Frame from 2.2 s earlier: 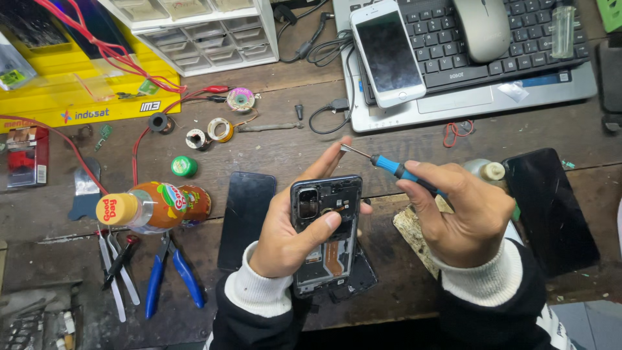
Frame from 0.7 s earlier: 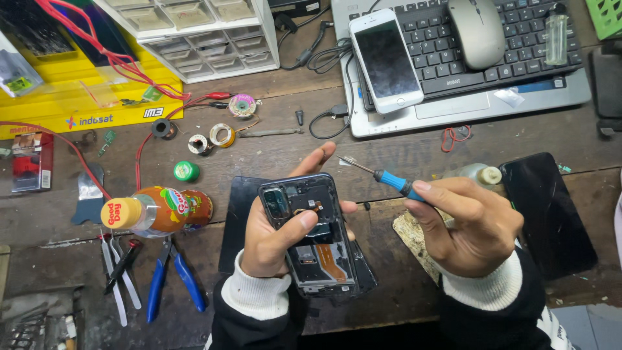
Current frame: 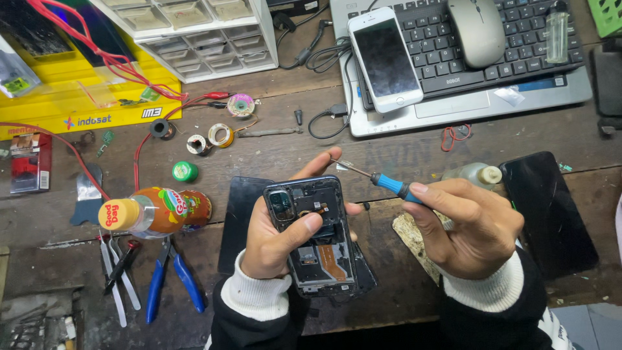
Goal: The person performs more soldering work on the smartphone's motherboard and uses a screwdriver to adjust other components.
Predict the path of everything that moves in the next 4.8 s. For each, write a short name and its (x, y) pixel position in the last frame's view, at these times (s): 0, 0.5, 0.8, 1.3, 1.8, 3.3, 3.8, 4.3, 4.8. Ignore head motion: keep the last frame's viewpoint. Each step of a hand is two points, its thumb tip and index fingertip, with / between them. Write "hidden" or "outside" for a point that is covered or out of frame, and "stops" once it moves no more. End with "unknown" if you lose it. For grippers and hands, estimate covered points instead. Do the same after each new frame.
opened black smartphone with exposed internals: (313, 236) (315, 236) (308, 230) (300, 227) (304, 227) (305, 225) (304, 224) (305, 226) (311, 238)
blue-handled screwdriver: (396, 186) (399, 186) (414, 185) (390, 207) (386, 207) (380, 200) (376, 200) (372, 204) (413, 175)
left hand: (322, 225)/(333, 165) (327, 226)/(349, 192) (308, 213)/(317, 150) (260, 195)/(311, 145) (268, 198)/(316, 148) (276, 191)/(327, 182) (275, 190)/(313, 153) (276, 191)/(323, 164) (274, 196)/(340, 160)
right hand: (410, 206)/(422, 195) (413, 203)/(423, 189) (431, 200)/(443, 186) (420, 221)/(432, 211) (409, 217)/(411, 210) (391, 213)/(399, 182) (387, 210)/(392, 199) (386, 213)/(383, 201) (425, 189)/(436, 177)

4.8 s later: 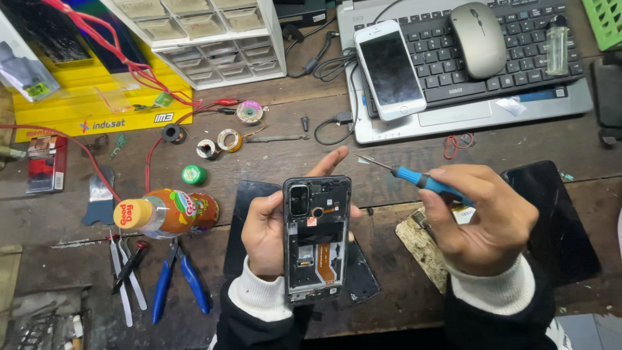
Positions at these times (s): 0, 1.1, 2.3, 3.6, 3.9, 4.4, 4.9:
blue-handled screwdriver: (416, 179) (406, 177) (399, 198) (396, 194) (395, 194) (392, 194) (390, 197)
left hand: (282, 198)/(345, 164) (293, 202)/(330, 151) (315, 197)/(351, 179) (320, 192)/(350, 176) stops
right hand: (428, 193)/(438, 181) (412, 190)/(426, 180) (421, 212)/(430, 204) (407, 208)/(412, 186) (406, 204)/(410, 191) (400, 209)/(405, 188) (395, 208)/(400, 201)

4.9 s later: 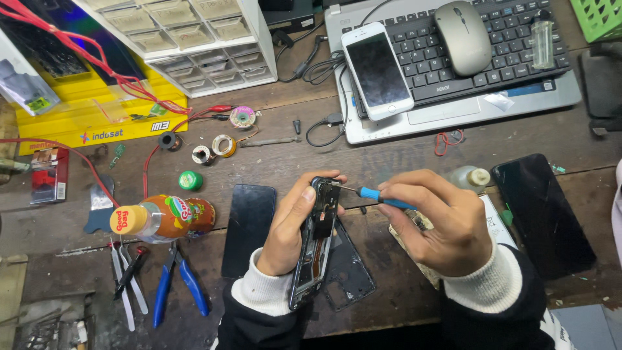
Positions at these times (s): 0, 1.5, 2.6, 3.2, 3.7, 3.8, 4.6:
blue-handled screwdriver: (377, 196) (388, 206) (375, 205) stops
right hand: (382, 207)/(386, 200) (396, 220)/(402, 211) (389, 221)/(392, 191) (384, 219)/(379, 206) (381, 215)/(377, 195) (384, 215)/(379, 203) (379, 214)/(375, 202)

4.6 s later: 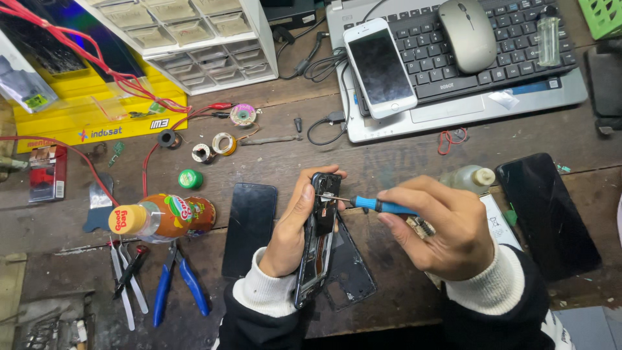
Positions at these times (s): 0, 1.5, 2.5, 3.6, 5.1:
opened black smartphone with exposed internals: (317, 238) (245, 200) (245, 206) stops
blue-handled screwdriver: (375, 204) (371, 232) (365, 229) (353, 231) (348, 235)
left hand: (309, 193)/(337, 175) (187, 210)/(210, 153) (188, 230)/(207, 164) (204, 237)/(217, 167) (200, 234)/(217, 167)
right hand: (382, 214)/(378, 202) (379, 245)/(379, 236) (372, 242)/(372, 234) (366, 240)/(364, 219) (354, 244)/(350, 235)

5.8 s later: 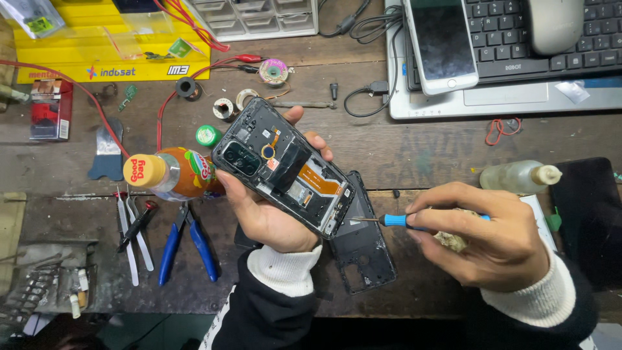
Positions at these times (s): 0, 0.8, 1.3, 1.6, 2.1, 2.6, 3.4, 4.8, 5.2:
blue-handled screwdriver: (408, 221) (403, 221) (398, 220) (396, 220) (394, 221) (390, 216) (393, 216) (399, 212) (395, 209)
right hand: (412, 236)/(415, 227) (405, 234)/(408, 223) (408, 232)/(401, 214) (409, 231)/(406, 209) (409, 229)/(409, 214) (402, 228)/(401, 208) (396, 228)/(394, 216) (411, 223)/(400, 219) (409, 220)/(409, 200)

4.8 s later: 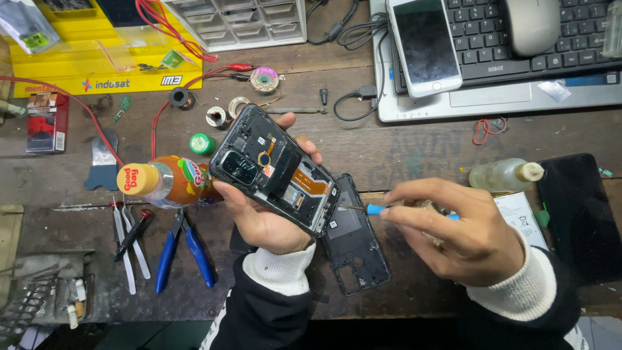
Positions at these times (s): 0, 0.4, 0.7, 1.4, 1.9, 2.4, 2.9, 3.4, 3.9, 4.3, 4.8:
blue-handled screwdriver: (388, 212) (384, 210) (385, 209) (383, 209) (380, 210) (382, 211) (383, 213) (408, 201) (399, 202) (389, 204) (410, 213)
left hand: (220, 191)/(262, 125) (224, 191)/(252, 125) (224, 192)/(250, 125) (226, 190)/(250, 124) (226, 187)/(246, 125) (226, 188)/(246, 124) (224, 191)/(247, 126) (204, 184)/(251, 119) (214, 186)/(257, 123) (219, 188)/(263, 126) (209, 176)/(249, 115)
right hand: (401, 223)/(389, 219) (399, 220)/(398, 201) (395, 217)/(399, 204) (390, 221)/(394, 206) (387, 220)/(388, 209) (387, 222)/(389, 209) (383, 224)/(385, 213) (401, 210)/(406, 202) (397, 215)/(400, 208) (393, 218)/(393, 207) (412, 223)/(420, 216)

